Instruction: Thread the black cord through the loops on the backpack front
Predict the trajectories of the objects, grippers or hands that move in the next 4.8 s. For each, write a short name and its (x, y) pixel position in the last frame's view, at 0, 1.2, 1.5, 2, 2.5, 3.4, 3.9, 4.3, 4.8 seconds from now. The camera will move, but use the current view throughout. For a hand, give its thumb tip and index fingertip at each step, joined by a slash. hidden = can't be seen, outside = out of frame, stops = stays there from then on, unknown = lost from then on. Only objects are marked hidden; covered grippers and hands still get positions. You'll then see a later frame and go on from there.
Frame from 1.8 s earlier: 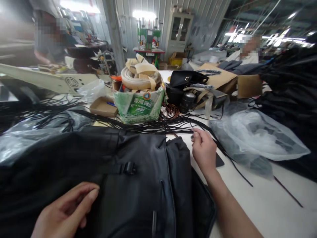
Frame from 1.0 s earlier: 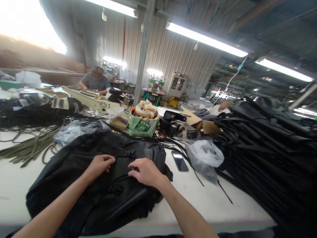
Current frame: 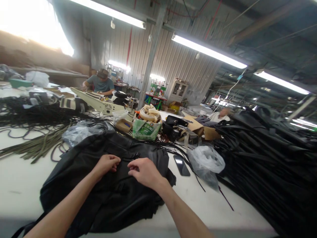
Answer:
black cord: (125, 163) (122, 160) (124, 160) (128, 159) (134, 173) (135, 173) (135, 175) (136, 175) (134, 177)
left hand: (122, 160)/(120, 162) (121, 157)/(118, 159) (120, 157)/(117, 157) (122, 160)/(124, 157) (133, 160)/(130, 162) (136, 164)/(132, 161) (136, 164)/(133, 164) stops
right hand: (130, 173)/(127, 169) (124, 168)/(120, 168) (129, 174)/(124, 175) (133, 164)/(130, 162) (136, 161)/(133, 160) (136, 161)/(134, 160) (137, 160)/(135, 161) (138, 161)/(135, 163) (137, 163)/(134, 163)

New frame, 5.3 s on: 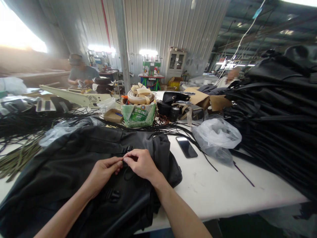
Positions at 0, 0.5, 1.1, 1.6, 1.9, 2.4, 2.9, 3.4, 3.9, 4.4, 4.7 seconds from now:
right hand: (125, 159)/(121, 160) (124, 160)/(121, 161) (127, 152)/(125, 147) (126, 153)/(123, 150) (125, 154)/(121, 155) (125, 155)/(120, 157) (123, 156)/(120, 157) (125, 155)/(122, 156) stops

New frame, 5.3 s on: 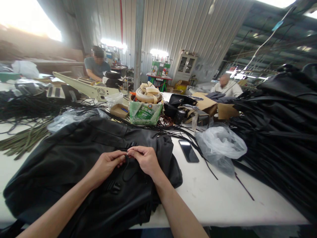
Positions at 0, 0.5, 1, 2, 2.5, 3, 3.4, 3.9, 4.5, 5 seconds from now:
black cord: (124, 174) (124, 174) (123, 173) (122, 168) (121, 169) (121, 170) (120, 170) (121, 170) (125, 163) (127, 165)
left hand: (127, 157)/(129, 156) (127, 158)/(129, 157) (126, 156)/(128, 155) (122, 154)/(122, 149) (122, 153)/(124, 151) (123, 153)/(125, 152) (123, 155)/(125, 154) (124, 155)/(125, 155) (125, 152)/(124, 154) (126, 153)/(123, 161)
right hand: (129, 151)/(127, 152) (127, 152)/(125, 153) (126, 153)/(124, 153) (124, 157)/(120, 152) (123, 157)/(121, 156) (123, 158)/(121, 156) (123, 157)/(121, 155) (124, 156)/(122, 157) (131, 153)/(128, 154) (133, 149)/(133, 154)

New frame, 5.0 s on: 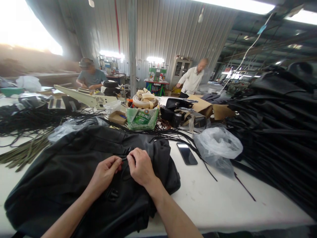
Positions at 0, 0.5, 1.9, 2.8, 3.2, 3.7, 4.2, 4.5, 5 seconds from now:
black cord: (123, 171) (129, 157) (124, 165) (121, 166) (119, 164) (116, 164) (124, 184) (126, 188) (124, 184)
left hand: (122, 159)/(120, 167) (122, 160)/(119, 168) (120, 158)/(119, 168) (117, 158)/(119, 163) (113, 157)/(116, 163) (112, 157)/(113, 163) (112, 157)/(114, 161) (111, 168)/(113, 164) (94, 175)/(98, 171)
right hand: (130, 154)/(129, 160) (145, 144)/(142, 146) (128, 165)/(126, 163) (122, 167)/(120, 162) (123, 169)/(120, 165) (123, 172)/(118, 168) (151, 162)/(150, 158) (176, 183)/(176, 176) (180, 186)/(180, 180)

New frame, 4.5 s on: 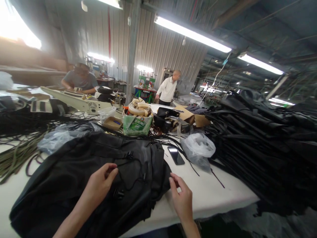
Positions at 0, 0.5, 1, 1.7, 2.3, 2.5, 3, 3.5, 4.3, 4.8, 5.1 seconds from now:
left hand: (118, 170)/(116, 168) (103, 177)/(101, 176) (95, 174)/(98, 175) (92, 175)/(95, 175) stops

